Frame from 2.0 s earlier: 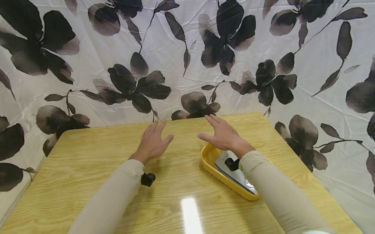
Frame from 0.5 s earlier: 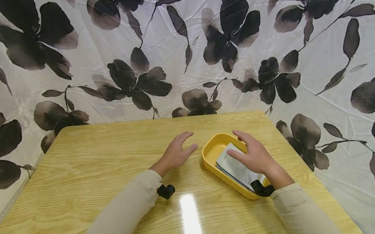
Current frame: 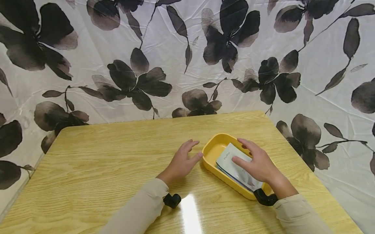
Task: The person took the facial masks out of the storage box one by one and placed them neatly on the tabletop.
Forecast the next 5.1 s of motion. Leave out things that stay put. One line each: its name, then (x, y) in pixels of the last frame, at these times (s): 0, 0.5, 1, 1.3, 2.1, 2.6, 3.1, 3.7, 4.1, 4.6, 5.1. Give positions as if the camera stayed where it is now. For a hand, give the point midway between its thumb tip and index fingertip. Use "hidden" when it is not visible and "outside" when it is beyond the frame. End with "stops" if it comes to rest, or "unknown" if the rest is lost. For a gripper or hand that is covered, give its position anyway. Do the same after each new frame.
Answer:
left hand: (196, 147) (200, 154) (202, 157) (203, 157) (203, 157) (202, 155) (201, 154) (214, 143) (227, 147) (227, 150) (225, 150)
right hand: (229, 148) (233, 154) (243, 158) (249, 163) (258, 168) stops

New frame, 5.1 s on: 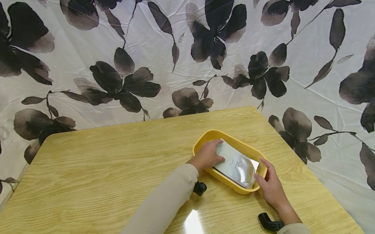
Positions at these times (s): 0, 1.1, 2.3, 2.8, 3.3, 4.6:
pale green and silver mask packet: (233, 163) (220, 154) (179, 127) (169, 126) stops
left hand: (218, 149) (206, 144) (163, 123) (154, 122) (153, 124) (153, 125)

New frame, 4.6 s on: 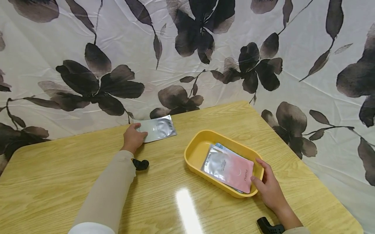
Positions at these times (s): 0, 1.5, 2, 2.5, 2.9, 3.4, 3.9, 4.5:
left hand: (139, 128) (159, 117) (202, 135) (210, 150) (211, 153) (213, 156) (214, 160) (209, 155)

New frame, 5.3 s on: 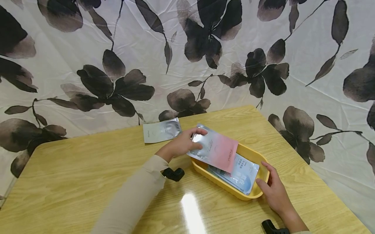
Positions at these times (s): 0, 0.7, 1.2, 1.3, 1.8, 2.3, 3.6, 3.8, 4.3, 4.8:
pink and silver mask packet: (213, 148) (184, 134) (159, 128) (156, 128) (139, 129) (127, 131) (124, 136) stops
left hand: (200, 140) (170, 127) (143, 124) (139, 125) (123, 126) (112, 127) (108, 132) (109, 132) (109, 134) (105, 133)

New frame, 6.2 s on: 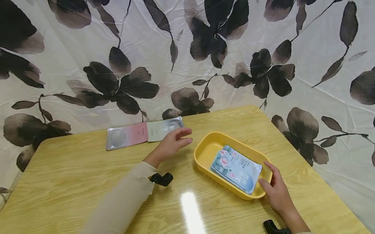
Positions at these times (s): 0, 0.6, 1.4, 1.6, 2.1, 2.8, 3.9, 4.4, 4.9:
blue floral mask packet: (237, 169) (237, 169) (237, 169) (236, 170) (237, 169) (235, 165) (185, 131) (172, 135) (171, 141)
left hand: (186, 135) (221, 146) (222, 151) (223, 151) (224, 157) (224, 158) (173, 127) (160, 132) (159, 138)

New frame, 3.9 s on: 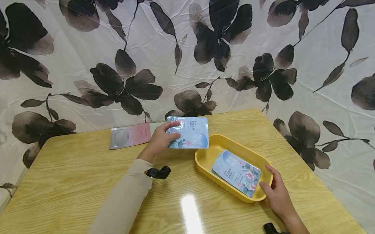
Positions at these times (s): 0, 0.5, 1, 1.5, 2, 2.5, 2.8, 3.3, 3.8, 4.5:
blue floral mask packet: (187, 133) (174, 136) (173, 142) (173, 146) stops
left hand: (175, 128) (163, 133) (162, 139) (161, 143) (161, 144) (159, 143) (155, 142) (150, 141) (171, 134) (219, 147)

